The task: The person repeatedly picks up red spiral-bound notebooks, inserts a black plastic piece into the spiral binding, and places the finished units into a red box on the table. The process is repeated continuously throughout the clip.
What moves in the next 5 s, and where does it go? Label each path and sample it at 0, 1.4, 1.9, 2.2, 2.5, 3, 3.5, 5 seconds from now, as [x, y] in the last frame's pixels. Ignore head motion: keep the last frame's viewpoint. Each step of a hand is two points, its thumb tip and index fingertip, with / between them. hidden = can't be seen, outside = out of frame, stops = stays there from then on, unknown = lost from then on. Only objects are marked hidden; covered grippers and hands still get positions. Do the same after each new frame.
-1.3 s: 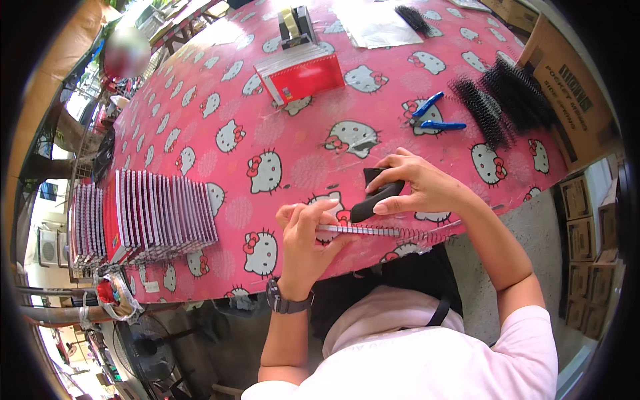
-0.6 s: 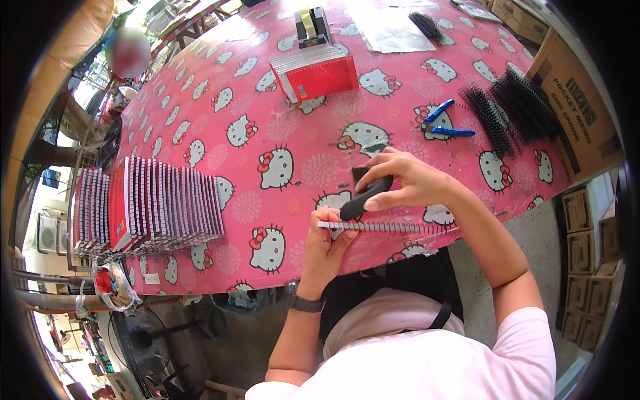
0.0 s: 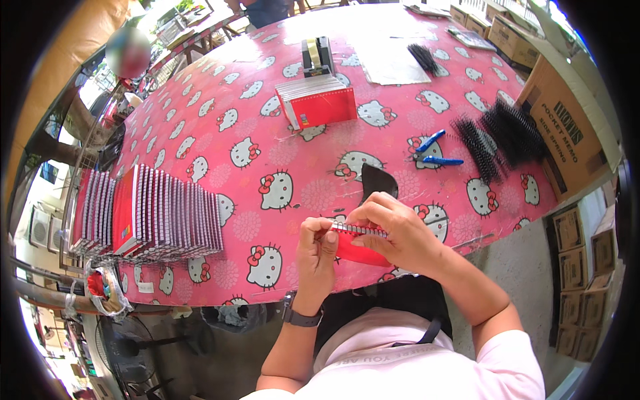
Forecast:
black curved plastic piece: [379, 182] [379, 182] [379, 182] [379, 182] [379, 182] [379, 182] [375, 176] [405, 122]
red notebook: [358, 245] [349, 239] [346, 241] [338, 218] [222, 207] [133, 208] [124, 204] [124, 204]
black spiral coil: [359, 230] [346, 228] [343, 223] [306, 219] [264, 214] hidden hidden hidden
left hand: [334, 232]/[332, 225] [356, 231]/[342, 224] [347, 225]/[334, 222] [330, 197]/[306, 186] [188, 223]/[183, 203] [127, 209]/[112, 201] [203, 127]/[192, 111] [347, 200]/[345, 182]
right hand: [354, 244]/[353, 217] [356, 229]/[356, 221] [350, 229]/[348, 212] [361, 195]/[360, 172] [370, 181]/[365, 150] [390, 217]/[385, 187] [386, 216]/[384, 193] [371, 197]/[361, 191]

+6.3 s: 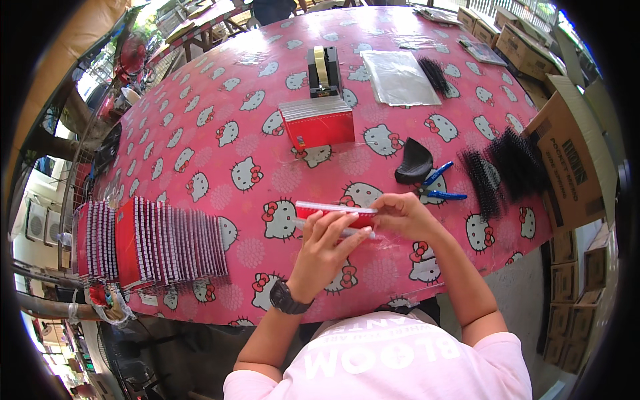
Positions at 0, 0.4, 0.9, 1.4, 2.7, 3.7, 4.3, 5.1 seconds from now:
black curved plastic piece: [414, 163] [414, 163] [414, 163] [414, 163] [414, 163] [403, 165] [377, 234] [354, 237]
red notebook: [335, 230] [330, 235] [337, 242] [337, 241] [334, 243] [342, 252] [342, 254] [338, 246]
red notebook: [337, 212] [319, 132] stops
black spiral coil: hidden hidden hidden [461, 195] [385, 238] [388, 248] [385, 258] [369, 249]
left hand: [349, 242]/[367, 229] [348, 239]/[355, 223] [349, 242]/[359, 225] [350, 242]/[359, 225] [363, 245]/[363, 233] [368, 249]/[358, 237] [349, 259]/[342, 249] [326, 245]/[318, 233]
right hand: [373, 220]/[368, 212] [348, 123]/[348, 115] [471, 166]/[475, 160] [455, 185]/[448, 174] [387, 241]/[377, 225] [400, 188]/[400, 157] [388, 248]/[371, 238] [373, 234]/[355, 225]

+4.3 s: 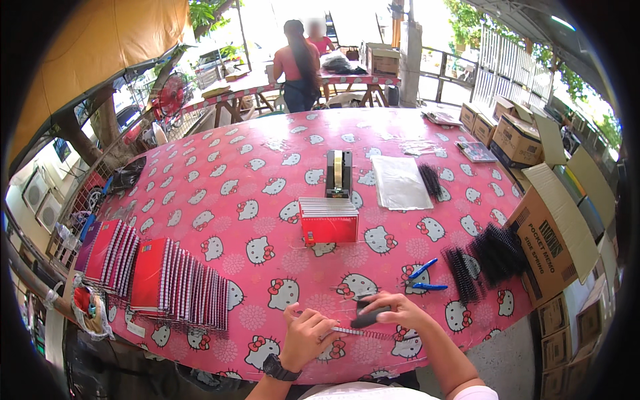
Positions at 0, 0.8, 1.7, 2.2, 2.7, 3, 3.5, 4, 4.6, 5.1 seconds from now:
black curved plastic piece: [368, 313] [348, 314] [345, 284] [366, 268] [366, 268] [366, 268] [366, 268] [364, 271] [364, 270] [370, 258]
red notebook: [335, 329] [333, 323] [345, 302] [342, 302] [341, 311] [337, 309] [157, 260] [162, 266] [151, 269] [149, 269]
black spiral coil: [372, 335] [359, 327] [357, 302] [336, 286] [333, 290] [326, 295] hidden hidden hidden hidden
left hand: [341, 334]/[336, 324] [322, 320]/[316, 309] [322, 285]/[322, 280] [329, 289]/[327, 282] [331, 295]/[325, 292] [326, 298]/[320, 292] [130, 273]/[117, 270] [153, 275]/[144, 276] [168, 289]/[154, 268] [174, 267]/[162, 251]
right hand: [375, 325]/[362, 318] [364, 313]/[350, 306] [359, 283]/[347, 277] [331, 295]/[332, 279] [332, 292]/[334, 288] [326, 300]/[325, 291] [374, 266]/[374, 252] [362, 287]/[362, 266] [364, 284]/[362, 267] [366, 274]/[370, 257]

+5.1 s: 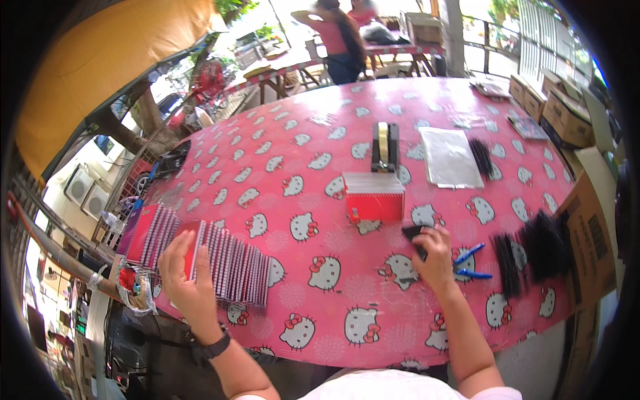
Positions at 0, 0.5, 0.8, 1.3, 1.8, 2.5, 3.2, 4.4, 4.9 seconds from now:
black curved plastic piece: [416, 239] [423, 235] [424, 235] [430, 236] [430, 236] [430, 236] [430, 236] [430, 236] [426, 232]
red notebook: [375, 207] [379, 204] [380, 198] [370, 265] [381, 269] [370, 262] [379, 268] [373, 270] [364, 271]
black spiral coil: hidden hidden hidden hidden hidden hidden [448, 263] [424, 273] [424, 280]
left hand: [209, 249]/[197, 234] [382, 197]/[385, 188] [375, 201]/[378, 191] [349, 267]/[345, 261] [376, 273]/[377, 252] [372, 265]/[386, 255] [381, 266]/[394, 259] [389, 273]/[393, 263] [402, 281]/[400, 270]
right hand: [411, 256]/[416, 238] [420, 244]/[425, 231] [419, 244]/[427, 227] [385, 267]/[387, 261] [391, 254]/[387, 253] [506, 250]/[510, 243] [449, 262]/[447, 244] [415, 274]/[408, 253] [428, 253]/[416, 233]

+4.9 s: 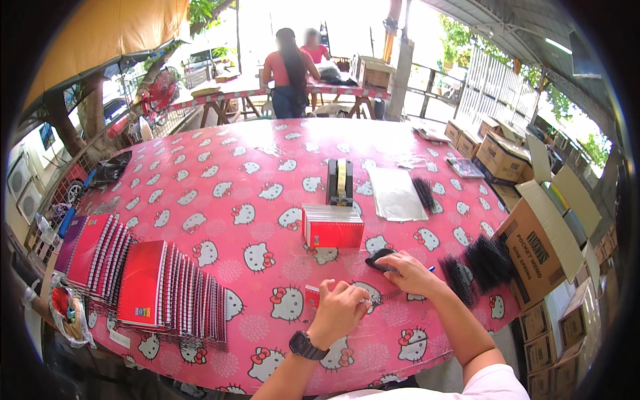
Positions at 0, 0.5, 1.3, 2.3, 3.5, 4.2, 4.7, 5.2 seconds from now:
black curved plastic piece: [382, 261] [377, 253] [387, 284] [375, 291] [354, 282] hidden hidden hidden
red notebook: [330, 299] [335, 305] [351, 305] [345, 302] [341, 304] [347, 294] [340, 300] [343, 305]
black spiral coil: [390, 302] [391, 309] [394, 308] [378, 306] [362, 300] [342, 273] [333, 282] [341, 284]
left hand: [369, 305]/[367, 295] [372, 307]/[368, 300] [357, 306]/[349, 298] [343, 298]/[334, 270] [325, 287]/[329, 274] [339, 280]/[334, 272] [331, 289]/[319, 280] [332, 288]/[320, 285]
right hand: [386, 279]/[373, 262] [375, 277]/[378, 254] [389, 285]/[378, 284] [387, 287]/[368, 289] [359, 279]/[349, 279] [344, 281]/[346, 267] [329, 292]/[337, 272] [335, 294]/[336, 278]

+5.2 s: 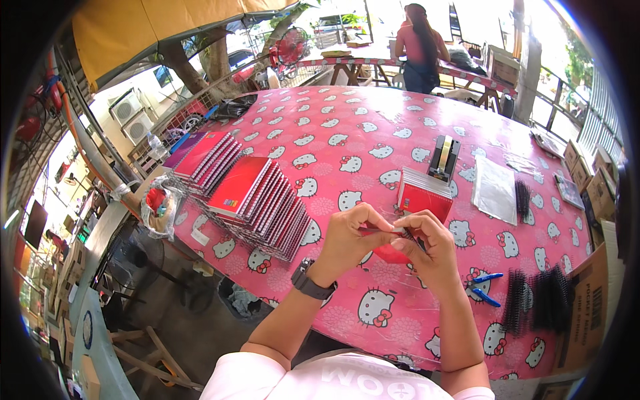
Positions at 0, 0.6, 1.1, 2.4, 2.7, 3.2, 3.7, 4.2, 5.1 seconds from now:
red notebook: [393, 247] [395, 240] [251, 179] [240, 178] stops
red notebook: [425, 202] [425, 202] [425, 202] [426, 202] [424, 198] [399, 224] [399, 248] [401, 244] [413, 255]
left hand: [395, 236]/[385, 229] [393, 233]/[383, 223] [229, 138]/[228, 125] [432, 197]/[437, 189] [426, 198]/[428, 192] [399, 222]/[403, 215] [392, 246]/[400, 233] [396, 242]/[398, 225] [414, 259]/[425, 256]
right hand: [393, 239]/[400, 227] [400, 228]/[400, 220] [421, 222]/[425, 198] unknown

